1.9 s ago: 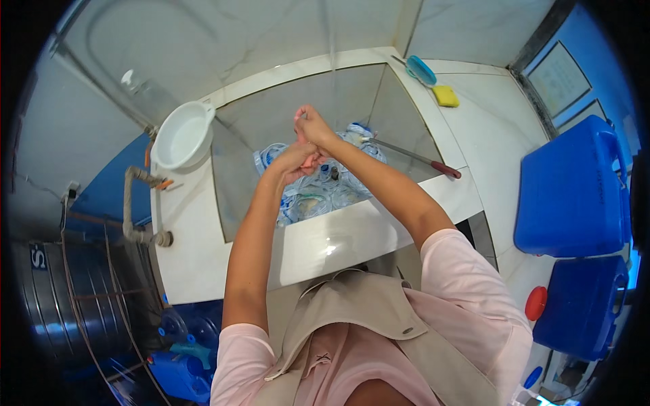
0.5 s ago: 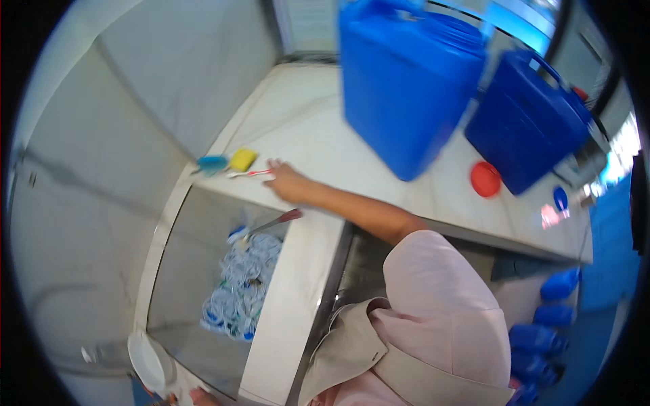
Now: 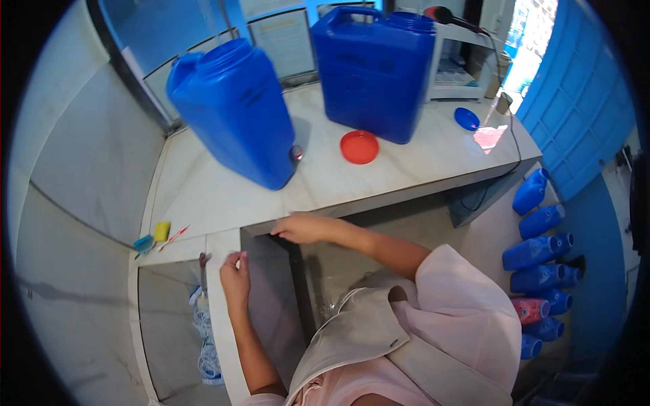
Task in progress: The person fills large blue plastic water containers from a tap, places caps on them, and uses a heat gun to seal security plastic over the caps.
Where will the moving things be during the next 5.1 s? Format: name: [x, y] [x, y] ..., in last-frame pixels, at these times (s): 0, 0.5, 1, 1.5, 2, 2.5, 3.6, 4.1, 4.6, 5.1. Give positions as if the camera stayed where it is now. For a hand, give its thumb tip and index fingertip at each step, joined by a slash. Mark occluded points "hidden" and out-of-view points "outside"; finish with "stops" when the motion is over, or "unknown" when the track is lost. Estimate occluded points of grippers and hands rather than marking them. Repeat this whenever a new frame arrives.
red cap: [359, 147] [359, 147] [359, 147] [359, 147] [355, 153] [352, 123] [368, 105] [339, 156] [344, 159] [344, 159]
blue cap: [466, 119] [466, 119] [466, 119] [466, 119] [466, 119] [466, 119] [466, 119] [466, 119] [469, 120] [400, 143]
left hand: [245, 257]/[242, 253] [370, 138]/[368, 137] [363, 114]/[362, 113] [374, 118]/[367, 115] [371, 165]/[366, 162] [345, 132]/[342, 129] [362, 95]/[356, 105] [346, 158]/[329, 156] [476, 128]/[473, 124] [404, 130]/[394, 131]
right hand: [283, 238]/[276, 232] [447, 117]/[441, 117] [459, 23]/[458, 19] [401, 55]/[396, 54] [384, 78]/[379, 77] [391, 73]/[385, 74] [381, 69]/[376, 72] [373, 77]/[371, 78] [383, 83]/[383, 86] [379, 73]/[374, 74]

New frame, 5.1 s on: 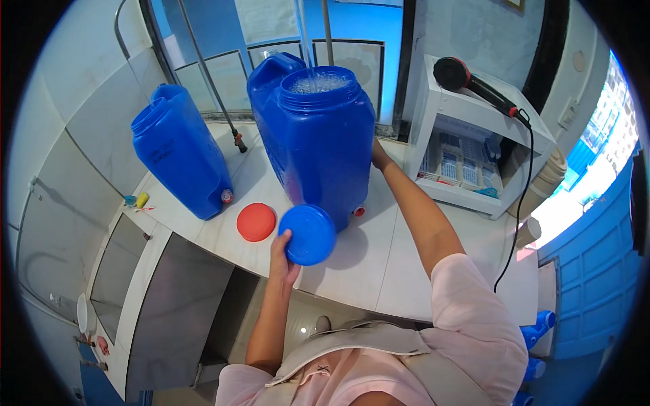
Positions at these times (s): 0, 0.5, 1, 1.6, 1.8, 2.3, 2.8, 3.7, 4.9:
blue cap: [307, 234] [301, 201] [259, 135] [337, 83] [331, 86] [327, 79] stops
printed plastic seal band: hidden hidden hidden hidden hidden hidden hidden [461, 166] [325, 96]
left hand: [293, 228]/[299, 220] [290, 192]/[297, 189] [258, 131]/[247, 121] [332, 71]/[333, 66] [316, 72]/[325, 65] [275, 61]/[281, 63] [367, 87]/[351, 62] [384, 115]/[393, 106] [283, 76]/[296, 53]
right hand: [353, 138]/[351, 137] [361, 151]/[361, 143] [375, 149]/[374, 140] [337, 57]/[318, 61] [333, 60]/[315, 63] [357, 52]/[358, 56] [439, 157]/[437, 153] [463, 149]/[456, 145] [364, 63]/[345, 49]

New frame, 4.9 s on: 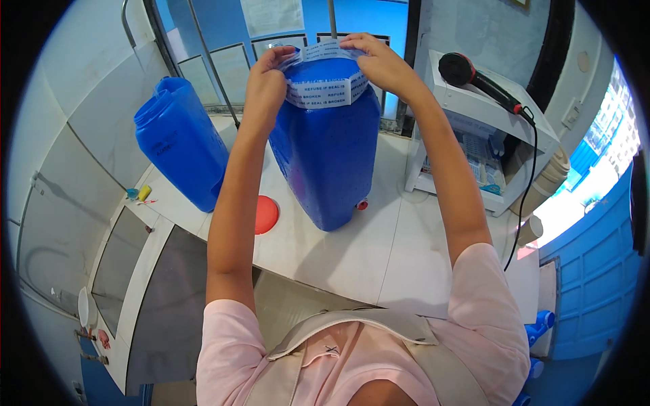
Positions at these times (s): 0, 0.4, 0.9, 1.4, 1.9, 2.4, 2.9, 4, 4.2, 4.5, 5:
red and black heat gun: [472, 77] [472, 77] [472, 77] [472, 77] [465, 73] [480, 56] [501, 154] [483, 162] [460, 188] [402, 221] [292, 180]
printed plastic seal band: [322, 91] [321, 86] [325, 89] [325, 89] [330, 93] [329, 92] [334, 91] [326, 91] [319, 91] [308, 91] [308, 91]
left hand: [281, 71]/[294, 49] [286, 66]/[301, 52] [290, 61]/[294, 53] [293, 64]/[287, 63] [361, 60]/[356, 50] [364, 63]/[357, 51] [358, 54]/[356, 50] [354, 50]/[351, 55] [345, 42]/[348, 52] [337, 25]/[348, 36] [283, 14]/[314, 21]
right hand: [361, 59]/[342, 45] [351, 56]/[333, 48] [343, 44]/[346, 35] [355, 38]/[348, 43] [473, 78]/[474, 67] [486, 77]/[490, 72] [502, 190]/[484, 181] [480, 207]/[461, 198] [453, 243]/[437, 225] [375, 277]/[387, 245] [276, 262]/[318, 226]

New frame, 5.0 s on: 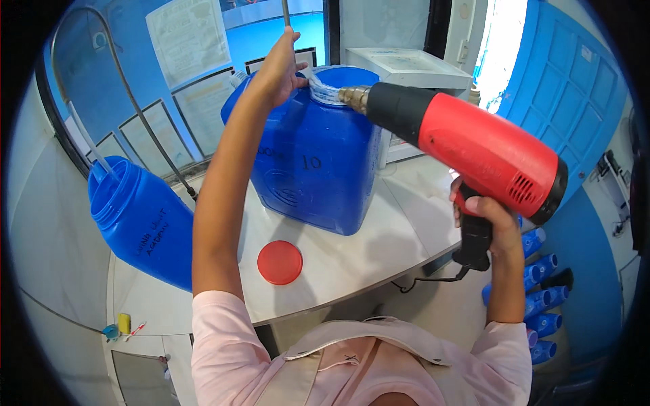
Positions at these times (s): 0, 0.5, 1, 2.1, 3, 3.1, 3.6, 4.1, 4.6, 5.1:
dark blue water container: [310, 157] [310, 157] [310, 157] [310, 157] [284, 169] [310, 144] [318, 156] [349, 160] [372, 164] [372, 164]
red and black heat gun: [462, 142] [448, 39] [461, 38] [498, 73] [421, 57] [421, 57] [421, 57] [398, 55] [497, 61] [508, 122]
left hand: [292, 28]/[297, 38] [288, 57]/[276, 47] [284, 60]/[274, 52] [361, 57]/[358, 41] [227, 149]/[244, 147] [231, 157]/[241, 153] [277, 210]/[280, 198] [355, 237]/[328, 239] [368, 133]/[324, 118] [373, 134]/[319, 122]
right hand: [474, 202]/[463, 172] [465, 69]/[458, 77] [478, 59]/[472, 65] [506, 100]/[500, 102] [407, 87]/[412, 61] [354, 175]/[381, 125] [418, 93]/[424, 67] [404, 64]/[403, 59] [502, 90]/[486, 81] [521, 164]/[498, 149]

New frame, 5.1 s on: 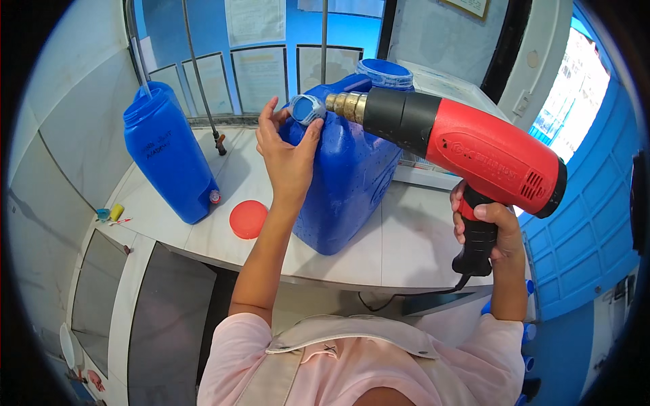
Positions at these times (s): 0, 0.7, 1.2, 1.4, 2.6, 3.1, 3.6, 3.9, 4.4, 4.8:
dark blue water container: [343, 167] [343, 167] [343, 167] [353, 155] [343, 210] [351, 278] [357, 364] [346, 377] [318, 355] [380, 350]
red and black heat gun: [462, 142] [463, 140] [481, 67] [455, 67] [455, 89] stops
left hand: [320, 124]/[276, 101] [287, 148]/[269, 110] [322, 109]/[309, 84] [364, 91]/[347, 74] [319, 141]/[322, 130] [332, 300]/[345, 274] [361, 402]/[358, 388] [335, 398]/[332, 389] [322, 368]/[316, 367] [389, 359]/[385, 359]
right hand: [479, 211]/[461, 185] [484, 201]/[461, 178] [483, 95]/[482, 96] [461, 86]/[461, 80] [409, 232]/[391, 227] [414, 316]/[401, 310] [412, 380]/[402, 376] [397, 379]/[392, 379] outside outside

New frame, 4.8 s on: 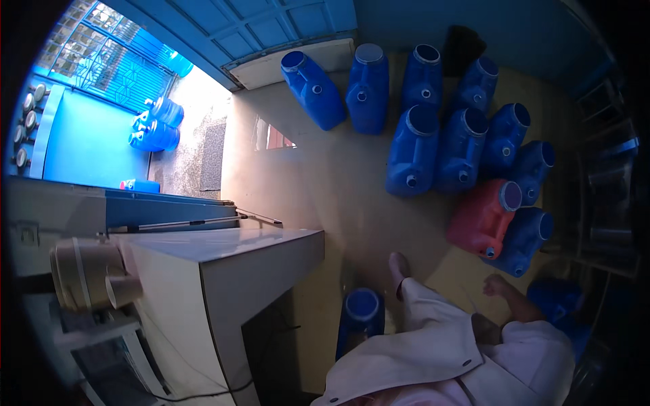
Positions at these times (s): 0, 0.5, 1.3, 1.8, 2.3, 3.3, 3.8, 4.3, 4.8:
dark blue water container: [361, 323] [345, 167] [343, 137] stops
dark blue cap: hidden hidden hidden [541, 386] [541, 386] [541, 386] outside outside outside
left hand: [371, 321]/[371, 324] [349, 172]/[340, 171] [370, 226]/[369, 222] [490, 298]/[489, 290] [501, 349]/[499, 344] unknown
right hand: [485, 281]/[484, 282] [508, 284]/[503, 284] [467, 346]/[465, 347] [482, 396]/[479, 396] [541, 365]/[548, 362] unknown

